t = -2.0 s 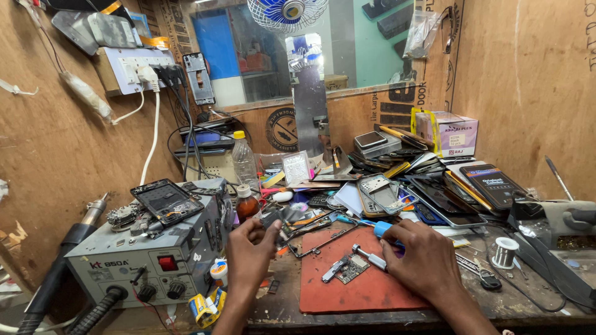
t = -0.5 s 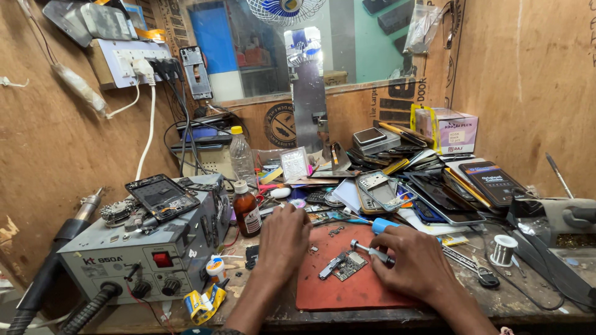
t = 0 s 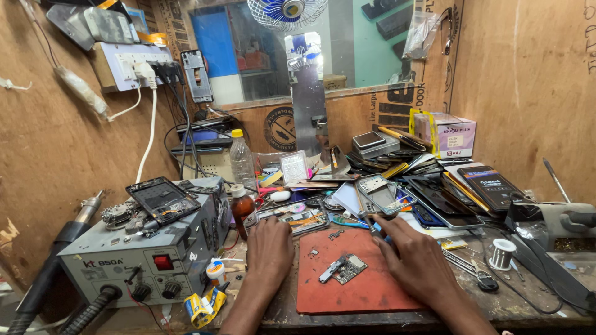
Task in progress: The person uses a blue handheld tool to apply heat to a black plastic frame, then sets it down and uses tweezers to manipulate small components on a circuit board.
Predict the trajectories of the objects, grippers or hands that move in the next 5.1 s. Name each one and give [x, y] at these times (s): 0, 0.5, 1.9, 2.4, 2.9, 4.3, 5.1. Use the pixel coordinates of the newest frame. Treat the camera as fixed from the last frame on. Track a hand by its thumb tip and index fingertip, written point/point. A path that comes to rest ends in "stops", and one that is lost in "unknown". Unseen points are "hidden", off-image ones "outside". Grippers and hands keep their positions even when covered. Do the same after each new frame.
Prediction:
blue handheld heating tool: [380, 226] [390, 233] [389, 233] [383, 231] [405, 191] [450, 192] [475, 209]
small silver phone part strip: [331, 271] [333, 266] [283, 271] stops
left hand: [288, 234]/[287, 233] [336, 270]/[324, 269] [350, 277]/[335, 254] [352, 279]/[339, 261] [350, 279]/[344, 256] [348, 279]/[337, 260] [350, 281]/[337, 263]
right hand: [378, 242]/[374, 214] [379, 239]/[386, 225] [400, 225]/[403, 219] [381, 244]/[386, 230] [394, 178]/[401, 170] [449, 200]/[463, 196] [441, 243]/[445, 244]

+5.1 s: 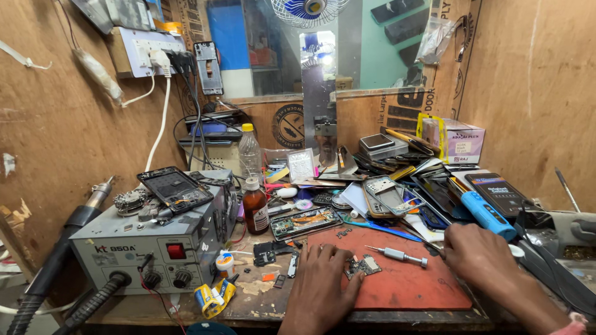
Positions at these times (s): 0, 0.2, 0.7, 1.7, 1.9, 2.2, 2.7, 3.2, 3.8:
metal tweezers: [432, 208] [439, 213] [395, 227] [417, 245] [416, 246] [412, 238] [412, 245] stops
right hand: [450, 246]/[453, 247] [455, 257]/[461, 254] [407, 256]/[400, 248] [395, 254]/[391, 257] [394, 255]/[389, 257] [386, 247]/[385, 255] [392, 255]/[383, 254] [389, 260]/[382, 257] [388, 260]/[382, 261]

